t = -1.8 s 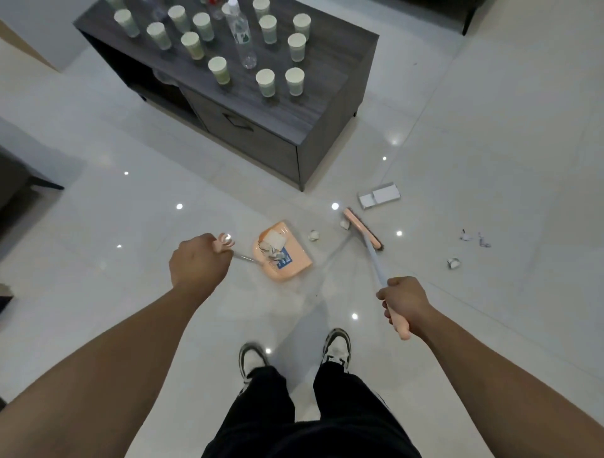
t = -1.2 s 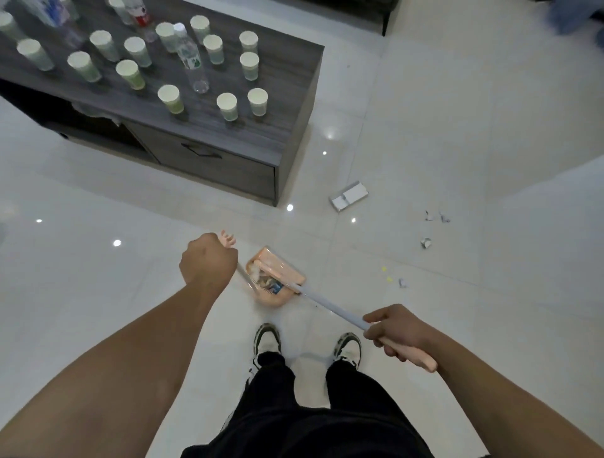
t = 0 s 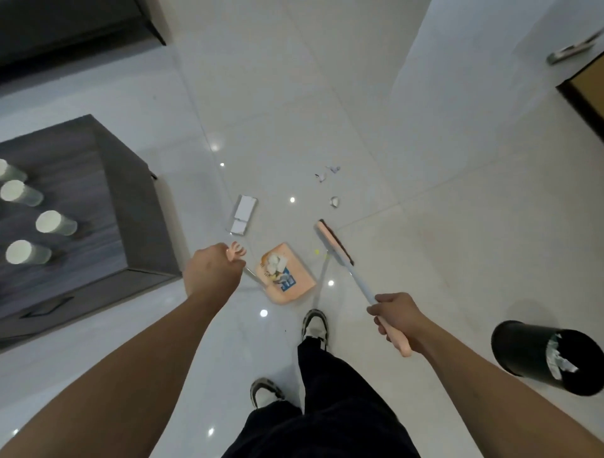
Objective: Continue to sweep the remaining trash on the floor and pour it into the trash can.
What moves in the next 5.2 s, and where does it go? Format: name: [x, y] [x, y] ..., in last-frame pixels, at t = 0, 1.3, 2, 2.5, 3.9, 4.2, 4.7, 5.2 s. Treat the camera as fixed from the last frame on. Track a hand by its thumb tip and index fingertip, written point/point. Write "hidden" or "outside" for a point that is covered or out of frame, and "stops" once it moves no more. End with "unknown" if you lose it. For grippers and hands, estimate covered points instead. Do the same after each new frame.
peach broom with gray handle: [361, 284] [252, 189] [240, 221] [309, 238] [291, 222] [324, 181] [344, 148] [317, 165]
peach long-handled dustpan: [284, 274] [175, 232] [169, 234] [219, 247] [211, 219] [222, 181] [270, 137] [271, 142]
small white cardboard box: [243, 214] [243, 214] [166, 229] [218, 236] [212, 206] [221, 168] [270, 127] [265, 133]
crumpled paper scrap: [334, 201] [334, 201] [334, 201] [334, 201] [334, 201] [334, 201] [334, 201] [304, 215]
left hand: [235, 257]/[230, 269] [112, 237]/[110, 247] [104, 239]/[103, 248] [155, 247]/[149, 263] [154, 202]/[150, 209] [171, 165]/[165, 173] [227, 125]/[224, 133] [225, 125]/[221, 132]
right hand: [371, 312]/[371, 307] [271, 210]/[271, 208] [273, 230]/[270, 223] [318, 269]/[330, 264] [303, 252]/[312, 241] [325, 210]/[327, 204] [354, 177]/[354, 176] [345, 189]/[345, 185]

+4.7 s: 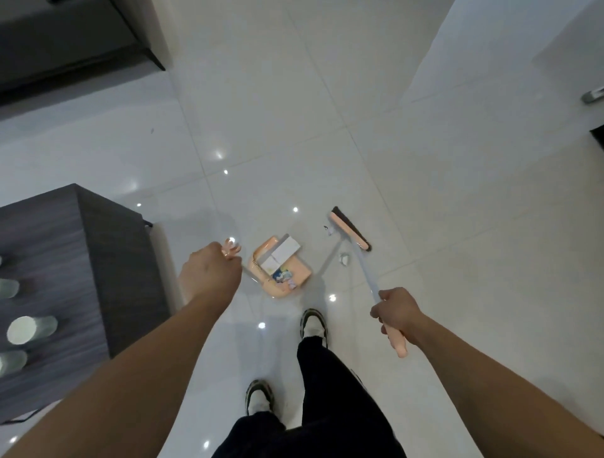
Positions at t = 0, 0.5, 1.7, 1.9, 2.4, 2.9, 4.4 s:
peach broom with gray handle: [366, 272] [335, 301] [308, 299] [314, 289] [290, 292] [292, 309] [237, 234]
peach long-handled dustpan: [279, 268] [281, 274] [230, 319] [228, 321] [223, 312] [213, 320] [179, 315]
small white cardboard box: [279, 255] [273, 261] [232, 294] [228, 295] [222, 290] [213, 296] [172, 301]
crumpled paper scrap: [344, 259] [311, 286] [267, 302] [267, 302] [267, 302] [267, 302] hidden
left hand: [229, 258]/[224, 267] [225, 258]/[221, 266] [156, 318]/[153, 325] [149, 329]/[147, 341] [150, 328]/[151, 345] [143, 329]/[147, 342] [99, 363]/[105, 379]
right hand: [378, 317]/[378, 308] [370, 351]/[367, 325] [331, 338]/[334, 327] [327, 326]/[329, 314] [318, 320]/[317, 304] [307, 339]/[312, 321] [257, 261]/[261, 250]

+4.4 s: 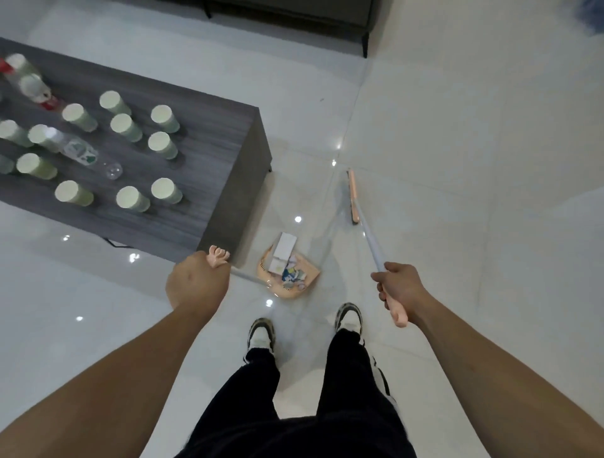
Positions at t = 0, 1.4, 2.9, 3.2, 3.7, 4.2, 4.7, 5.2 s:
peach broom with gray handle: [370, 241] [390, 183] [387, 163] [404, 188] [352, 360] outside outside outside
peach long-handled dustpan: [288, 271] [302, 196] [372, 195] [394, 237] [396, 456] outside hidden hidden
small white cardboard box: [282, 253] [295, 177] [357, 195] [378, 244] outside outside hidden outside
left hand: [218, 262]/[213, 276] [245, 186]/[241, 198] [351, 235]/[357, 244] [381, 303]/[389, 315] outside outside unknown
right hand: [373, 276]/[378, 268] [413, 217]/[413, 214] [433, 148]/[425, 151] [447, 165]/[424, 163] [383, 318]/[355, 312] outside outside outside

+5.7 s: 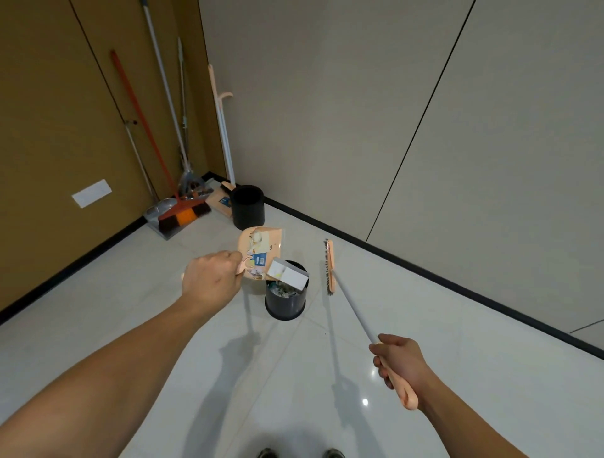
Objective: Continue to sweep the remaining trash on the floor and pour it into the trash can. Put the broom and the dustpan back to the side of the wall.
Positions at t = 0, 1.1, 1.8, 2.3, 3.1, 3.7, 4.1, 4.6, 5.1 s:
peach broom with gray handle: [353, 306] [363, 307] [367, 309] [380, 277] [463, 226] [479, 206] [462, 186] [446, 191] [471, 191]
peach long-handled dustpan: [259, 252] [299, 255] [301, 250] [319, 234] [463, 267] [474, 217] [453, 187] [442, 182] [408, 282]
left hand: [240, 270]/[233, 271] [267, 295]/[272, 293] [264, 287]/[271, 285] [303, 221]/[292, 216] [487, 210]/[465, 200] [506, 185]/[494, 183] [477, 171]/[476, 166] [433, 168]/[436, 160] [471, 187]/[473, 187]
right hand: [373, 352]/[379, 339] [392, 344]/[393, 333] [394, 346]/[393, 338] [407, 271]/[399, 283] [536, 147]/[493, 176] [540, 150]/[511, 171] [508, 143]/[481, 156] [480, 156]/[464, 161] [513, 171]/[505, 180]

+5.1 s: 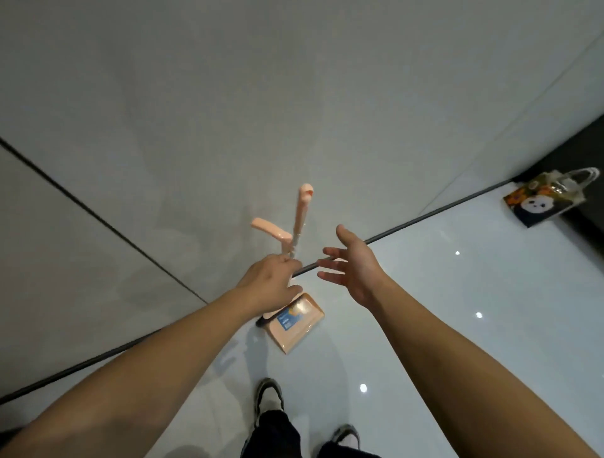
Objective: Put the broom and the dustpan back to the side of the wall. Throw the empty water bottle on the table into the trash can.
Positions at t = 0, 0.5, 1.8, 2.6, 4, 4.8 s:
left hand: [301, 287]/[298, 271] [571, 309]/[570, 280] outside outside unknown
right hand: [338, 228]/[332, 233] [590, 334]/[599, 312] outside outside outside unknown

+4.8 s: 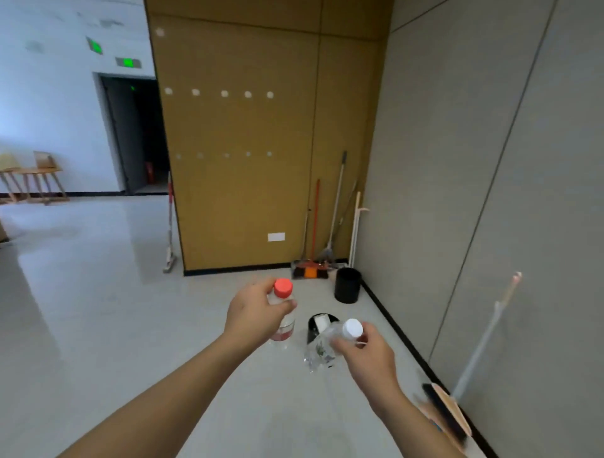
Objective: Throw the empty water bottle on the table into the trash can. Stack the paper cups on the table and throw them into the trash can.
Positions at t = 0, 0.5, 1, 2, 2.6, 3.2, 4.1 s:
red-capped water bottle: [281, 313] [328, 267] [323, 272] [322, 306] [321, 318] [329, 271] hidden
white-capped water bottle: [330, 344] [364, 288] [360, 290] [335, 305] [331, 324] [333, 280] hidden
left hand: [296, 297]/[288, 286] [336, 257]/[331, 249] [324, 271]/[318, 266] [325, 306]/[321, 300] [326, 317]/[321, 314] [326, 270]/[318, 267] [215, 221]/[189, 198]
right hand: [334, 340]/[343, 329] [363, 285]/[371, 281] [362, 286]/[369, 284] [333, 306]/[336, 302] [334, 321]/[338, 321] [338, 275]/[338, 274] [220, 221]/[200, 197]

